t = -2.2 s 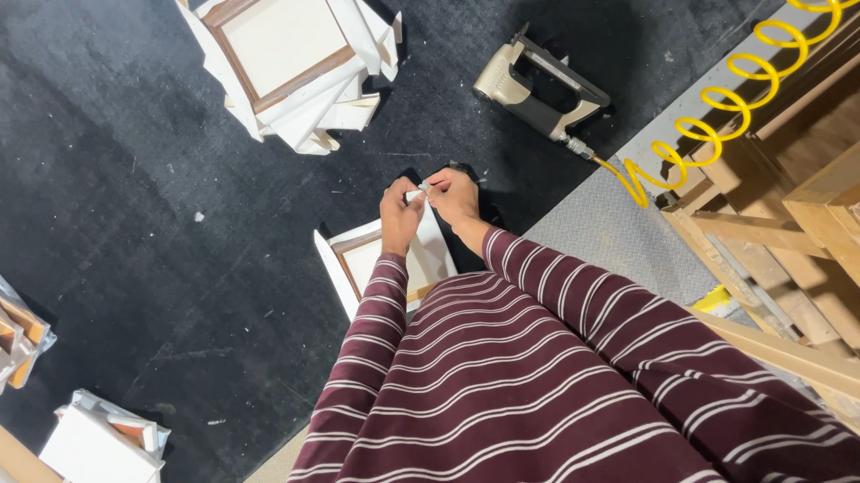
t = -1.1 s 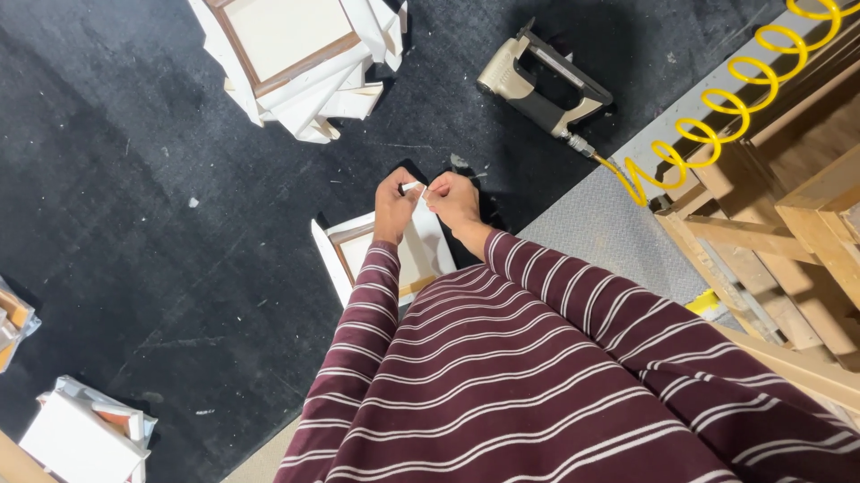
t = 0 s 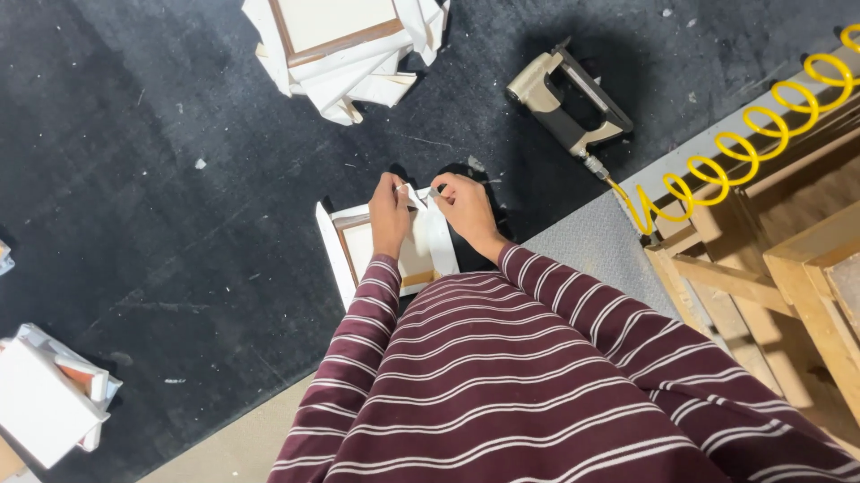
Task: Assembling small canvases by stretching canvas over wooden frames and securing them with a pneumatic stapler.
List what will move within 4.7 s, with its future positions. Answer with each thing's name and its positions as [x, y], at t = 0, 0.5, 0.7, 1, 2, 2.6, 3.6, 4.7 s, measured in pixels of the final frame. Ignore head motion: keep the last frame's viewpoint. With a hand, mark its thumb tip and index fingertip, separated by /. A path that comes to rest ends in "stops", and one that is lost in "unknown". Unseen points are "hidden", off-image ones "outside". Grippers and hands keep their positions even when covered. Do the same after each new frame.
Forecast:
small razor blade: [434, 193] [420, 175] [423, 175] [423, 178] [431, 192] [444, 180] [434, 191] [436, 195]
left hand: [403, 184]/[404, 192] [407, 177]/[398, 171] [410, 185]/[404, 154] [421, 190]/[422, 165] [415, 189]/[413, 168] [430, 199]/[398, 165] [430, 198]/[412, 163] [431, 200]/[418, 165]
right hand: [437, 197]/[431, 186] [426, 179]/[421, 169] [424, 179]/[420, 170] [424, 181]/[420, 173] [436, 196]/[434, 186] [446, 183]/[442, 170] [436, 194]/[434, 186] [439, 194]/[434, 188]

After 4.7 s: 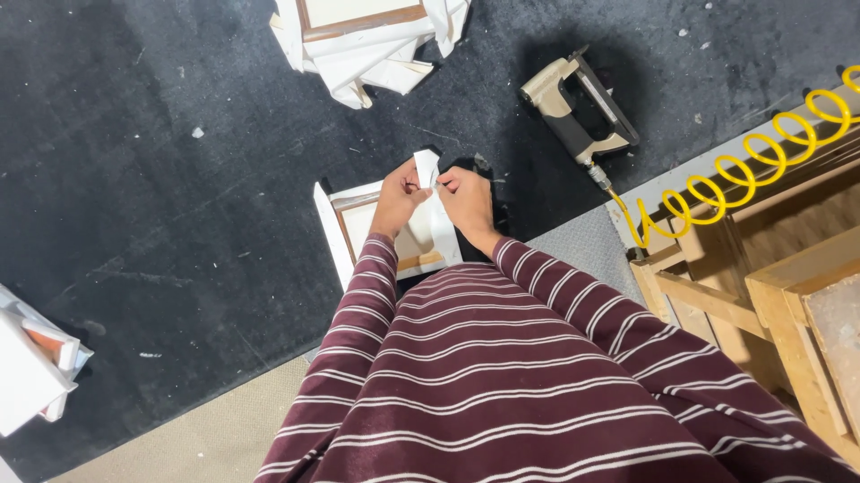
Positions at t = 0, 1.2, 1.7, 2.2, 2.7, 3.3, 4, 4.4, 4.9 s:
small razor blade: [438, 186] [450, 180] [443, 189] [441, 191] [439, 188] [441, 177] [435, 168] [433, 155] [432, 165]
left hand: [433, 192]/[422, 155] [433, 197]/[413, 158] [436, 198]/[414, 160] [438, 198]/[416, 158] [437, 197]/[414, 157] [436, 198]/[414, 158] [436, 199]/[415, 156] [437, 202]/[418, 156] [425, 185]/[421, 176]
right hand: [441, 187]/[438, 180] [447, 183]/[448, 171] [445, 189]/[445, 181] [444, 189]/[443, 185] [440, 190]/[440, 183] [439, 180]/[439, 175] [439, 172]/[436, 166] [437, 164]/[433, 157] [452, 174]/[450, 169]

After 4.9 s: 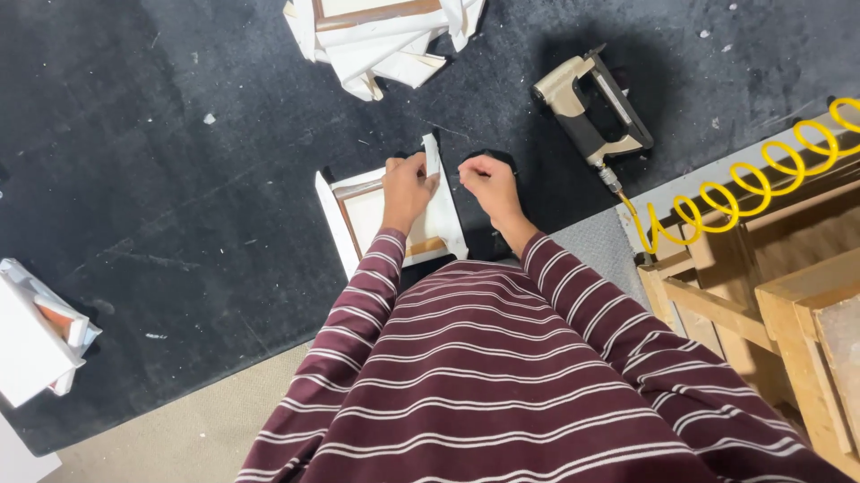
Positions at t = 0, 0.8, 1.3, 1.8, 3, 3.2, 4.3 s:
small razor blade: [443, 161] [442, 179] [450, 196] [457, 213] [465, 233] [468, 232] [466, 203]
left hand: [435, 180]/[431, 172] [442, 176]/[434, 169] [440, 175]/[433, 169] [440, 173]/[430, 171] [435, 166]/[431, 157] [432, 159]/[426, 149] [378, 167]/[369, 159]
right hand: [463, 171]/[461, 165] [444, 185]/[439, 178] [452, 202]/[446, 195] [459, 216]/[452, 210] [466, 237]/[462, 231] [466, 241]/[464, 232] [470, 205]/[462, 202]

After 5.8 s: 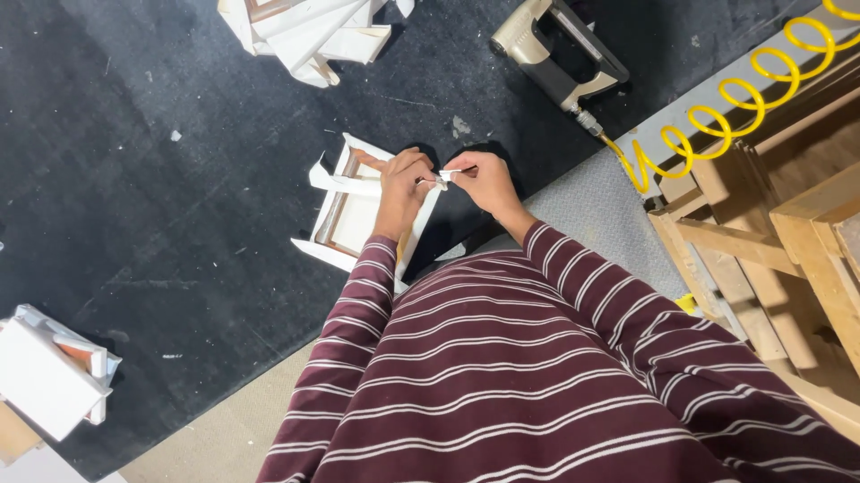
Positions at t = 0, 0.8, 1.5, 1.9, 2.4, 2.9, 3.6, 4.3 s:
small white canvas on wooden frame: [372, 212] [370, 215] [367, 212] [383, 208] [394, 219] [389, 211] stops
small razor blade: [446, 174] [444, 178] [441, 183] [434, 146] [410, 145] [410, 145] [410, 150] [418, 169]
left hand: [438, 181]/[432, 183] [436, 171]/[430, 175] [434, 164]/[428, 168] [419, 134]/[414, 139] [387, 139]/[383, 145] [388, 135]/[387, 141] [380, 135]/[380, 139] [374, 137]/[375, 138]
right hand: [450, 176]/[441, 166] [449, 184]/[444, 172] [443, 187]/[442, 174] [436, 152]/[433, 139] [415, 149]/[409, 137] [417, 148]/[413, 136] [417, 154]/[409, 144] [422, 173]/[417, 162]

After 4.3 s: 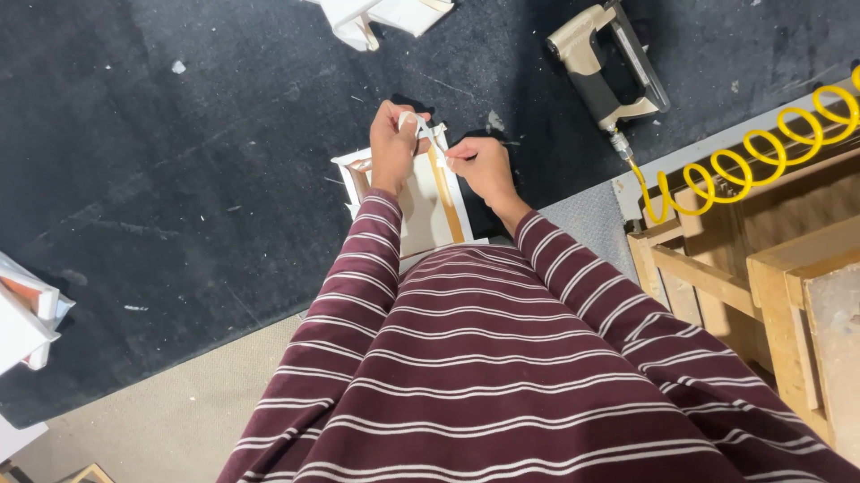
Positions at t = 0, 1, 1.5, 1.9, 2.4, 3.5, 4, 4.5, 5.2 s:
small white canvas on wooden frame: [406, 197] [400, 192] [402, 165] [411, 158] [430, 195] [436, 214] stops
small razor blade: [446, 157] [488, 209] [529, 177] [547, 195] [506, 249] [483, 244] [483, 242] [485, 243] hidden
left hand: [410, 115]/[411, 117] [443, 241]/[453, 229] [473, 206]/[475, 204] [490, 198]/[496, 191] [494, 248]/[487, 250] [492, 254]/[496, 251] [490, 249]/[493, 247] [492, 247]/[488, 246] [498, 250]/[491, 250]
right hand: [449, 161]/[446, 149] [489, 210]/[483, 204] [533, 182]/[528, 175] [550, 200]/[548, 193] [506, 254]/[509, 245] [482, 247]/[487, 242] stops

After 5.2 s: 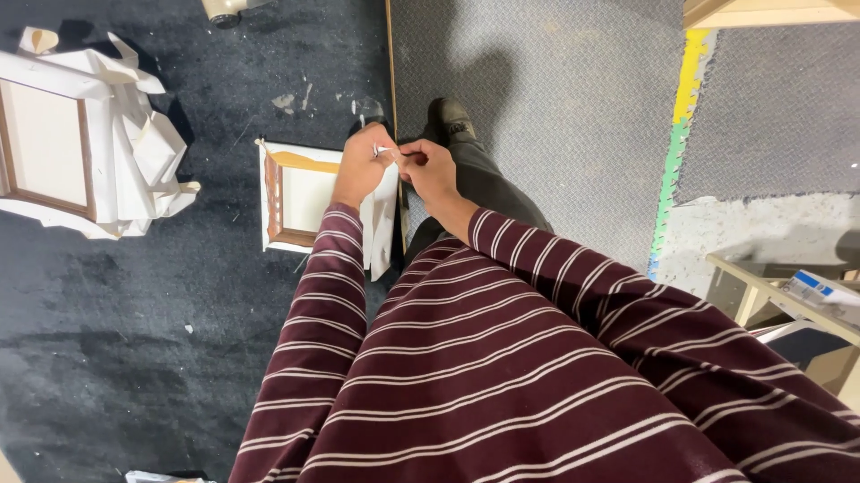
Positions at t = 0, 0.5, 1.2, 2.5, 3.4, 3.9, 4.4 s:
left hand: [399, 146]/[395, 153] [394, 146]/[392, 151] [355, 140]/[357, 143] [374, 170]/[374, 174] [367, 168]/[367, 172] [374, 170]/[366, 173] [378, 173]/[371, 177]
right hand: [401, 160]/[400, 149] [398, 171]/[397, 161] [393, 165]/[388, 154] [377, 163]/[369, 156] stops

